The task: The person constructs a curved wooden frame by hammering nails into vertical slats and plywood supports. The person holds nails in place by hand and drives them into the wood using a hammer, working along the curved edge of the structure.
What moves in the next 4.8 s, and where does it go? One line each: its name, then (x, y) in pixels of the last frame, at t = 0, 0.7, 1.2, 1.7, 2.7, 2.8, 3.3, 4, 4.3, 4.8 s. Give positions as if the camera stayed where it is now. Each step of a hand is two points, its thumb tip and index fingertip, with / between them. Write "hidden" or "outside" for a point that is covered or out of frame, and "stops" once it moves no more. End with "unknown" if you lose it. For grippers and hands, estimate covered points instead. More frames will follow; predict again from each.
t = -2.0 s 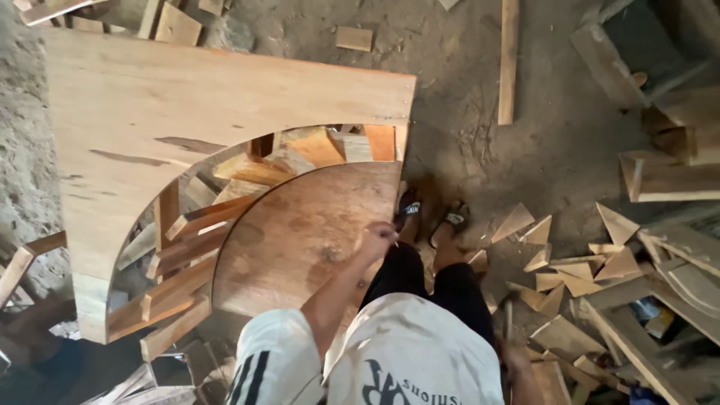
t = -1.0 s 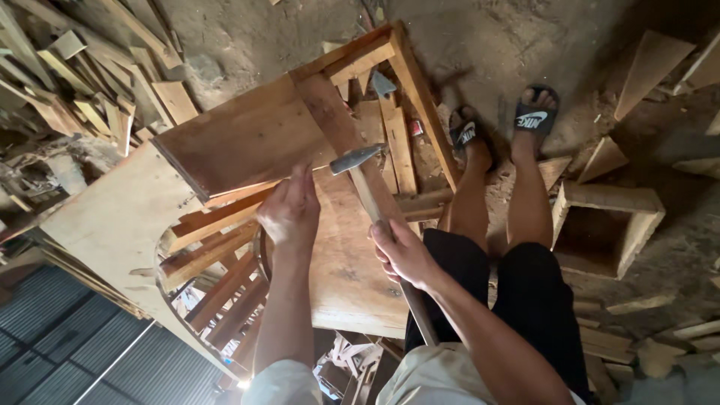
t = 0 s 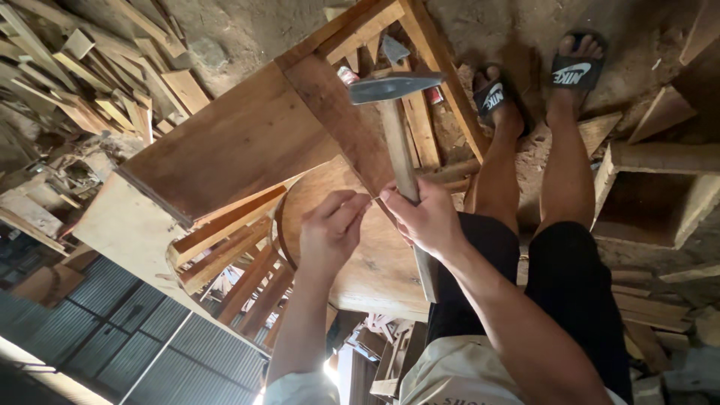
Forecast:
hammer with wooden handle: (397, 141) (403, 142) (367, 179) (367, 185) (404, 175) (402, 175) (374, 197) (418, 208) (422, 205) (391, 213)
small steel nail: (372, 200) (320, 159) stops
left hand: (366, 206)/(367, 199) (324, 157)/(321, 148) (322, 158)/(317, 153) (319, 159)/(318, 152) (285, 182)/(254, 176) (288, 181)/(252, 173) (290, 173)/(251, 171) (288, 174)/(250, 178) stops
right hand: (387, 197)/(386, 198) (404, 195)/(408, 200) (393, 228)/(394, 241) (396, 233)/(396, 237) (412, 216)/(409, 228) (412, 218)/(410, 231) (385, 232)/(388, 243) (397, 236)/(388, 248) (400, 233)/(394, 253) (393, 242)/(393, 252)

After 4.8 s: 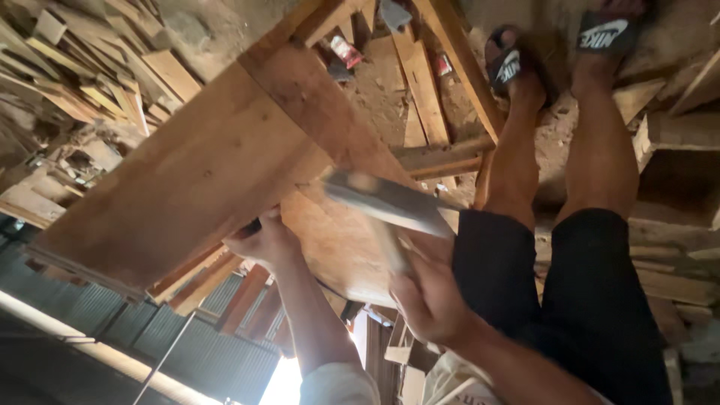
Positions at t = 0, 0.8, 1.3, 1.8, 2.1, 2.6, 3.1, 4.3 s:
hammer with wooden handle: (388, 236) (393, 240) (377, 211) (457, 245) (483, 218) (419, 117) (388, 121) (483, 84)
bunch of dark nails: (250, 228) (250, 233) (250, 218) (252, 225) (274, 214) (277, 213) (281, 209) (281, 208)
left hand: (267, 197)/(228, 198) (267, 197)/(234, 201) (270, 195)/(255, 195) (273, 198)/(268, 198) (291, 194)/(274, 191) (282, 189)/(248, 194) (289, 190)/(262, 191) (284, 194)/(255, 196)
right hand: (391, 273)/(392, 281) (390, 254)/(394, 249) (381, 251)/(392, 250) (406, 270)/(412, 267) (461, 224)/(448, 199) (418, 134)/(426, 132) (398, 106)/(407, 99) (460, 135)/(459, 128)

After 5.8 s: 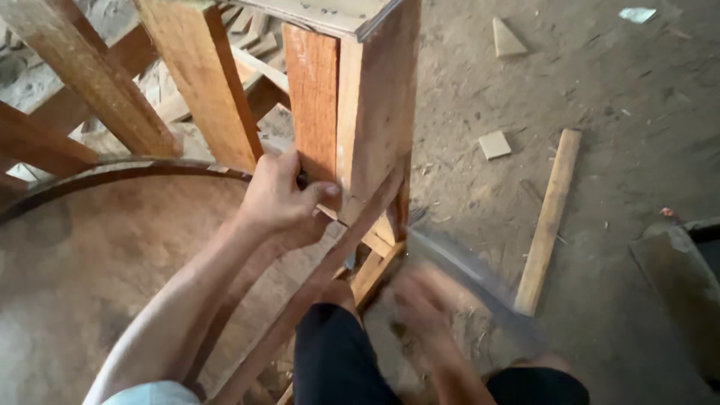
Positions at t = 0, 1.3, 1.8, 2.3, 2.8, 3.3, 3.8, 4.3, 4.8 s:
hammer with wooden handle: (456, 287) (491, 305) (401, 236) (456, 304) (379, 245) (385, 250) (428, 288) (455, 292) (474, 313)
bunch of dark nails: (303, 180) (298, 187) (294, 196) (299, 187) (293, 190) (293, 186) hidden hidden hidden
left hand: (324, 187)/(317, 169) (328, 190)/(317, 166) (321, 201)/(316, 179) (324, 194)/(316, 173) (321, 191)/(316, 174) (316, 185)/(317, 175) (317, 194)/(332, 168) (323, 199)/(337, 171) (324, 200)/(332, 180)
right hand: (426, 303)/(414, 299) (443, 312)/(421, 308) (390, 268)/(385, 277) (423, 288)/(400, 303) (395, 280)/(381, 302) (394, 280)/(381, 299) (433, 313)/(419, 338) (459, 310)/(441, 332) (476, 320)/(459, 342)

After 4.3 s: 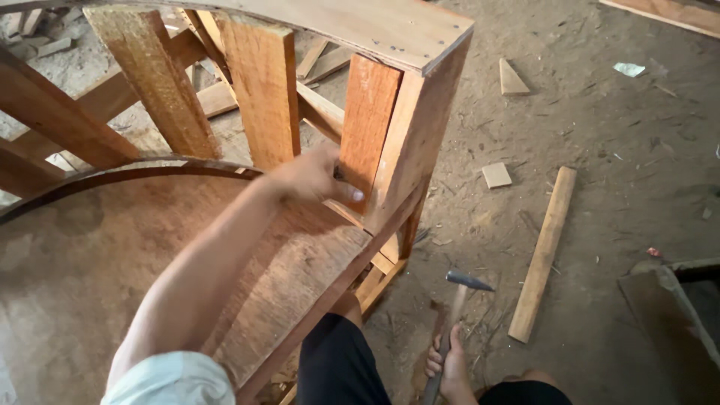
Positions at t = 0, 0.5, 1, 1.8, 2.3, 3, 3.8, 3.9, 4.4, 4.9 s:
hammer with wooden handle: (457, 308) (472, 331) (480, 327) (469, 374) (493, 338) (478, 317) (463, 305) (463, 307) (500, 260) (467, 216)
small steel nail: hidden hidden hidden hidden hidden hidden (446, 118) (445, 115) (436, 131) (434, 136)
left hand: (358, 203)/(372, 178) (359, 204)/(366, 186) (312, 176)/(311, 194) (429, 372)/(435, 376) (426, 369)/(431, 374) (436, 346)/(434, 352) (463, 124)/(461, 115) (454, 130)/(451, 119) (427, 133)/(443, 127) (412, 134)/(446, 126)
right hand: (459, 326)/(440, 346) (473, 339)/(455, 358) (469, 335)/(453, 360) (461, 334)/(456, 349) (448, 325)/(444, 335) (445, 327)/(439, 332) (426, 340)/(421, 338) (430, 341)/(423, 338) (507, 311)/(459, 292) (469, 269)/(437, 265)

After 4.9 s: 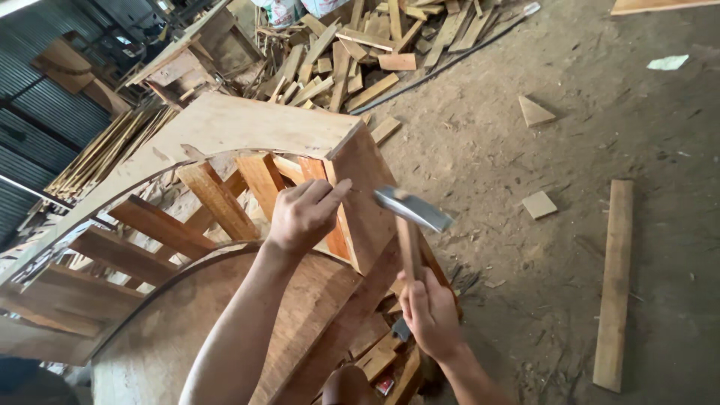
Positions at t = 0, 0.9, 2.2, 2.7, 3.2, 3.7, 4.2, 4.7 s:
hammer with wooden handle: (409, 241) (402, 235) (447, 253) (409, 92) (339, 107) (346, 121) (334, 80) (461, 160)
left hand: (331, 192)/(347, 182) (333, 191)/(345, 180) (297, 198)/(303, 188) (341, 210)/(345, 210) (341, 214)/(339, 216) (333, 215)/(334, 214) (337, 215)/(337, 216) (335, 212)/(335, 210)
right hand: (415, 282)/(398, 285) (406, 279)/(395, 285) (444, 299)/(432, 304) (428, 142)/(439, 155) (363, 115)/(399, 138) (375, 121)/(414, 128) (362, 94)/(399, 123) (437, 213)/(440, 211)

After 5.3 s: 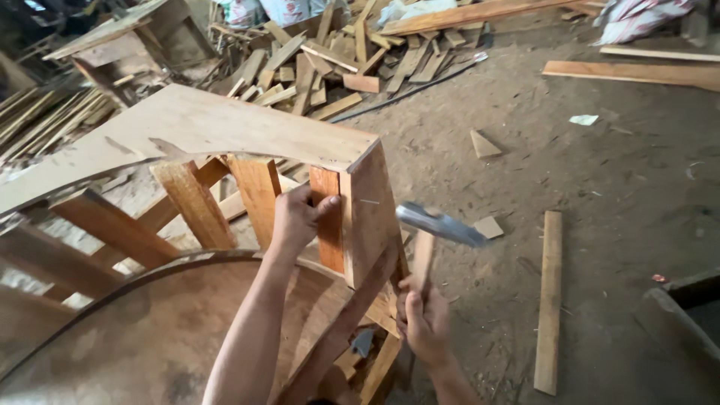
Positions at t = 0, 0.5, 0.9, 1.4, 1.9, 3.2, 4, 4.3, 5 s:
hammer with wooden handle: (425, 254) (412, 254) (406, 256) (414, 250) (452, 271) (392, 237) (443, 274) (454, 240) (466, 344)
left hand: (341, 200)/(324, 201) (334, 192)/(321, 205) (328, 179)/(313, 205) (332, 178)/(317, 202) (332, 177)/(317, 200) (325, 180)/(324, 201) (317, 185)/(315, 204) (316, 177)/(314, 203) (322, 174)/(318, 201)
right hand: (414, 291)/(403, 288) (410, 288)/(400, 295) (407, 284)/(402, 294) (412, 276)/(403, 281) (434, 285)/(418, 285) (389, 268)/(389, 286) (422, 287)/(409, 283) (433, 291)/(415, 285) (377, 318)/(369, 316)

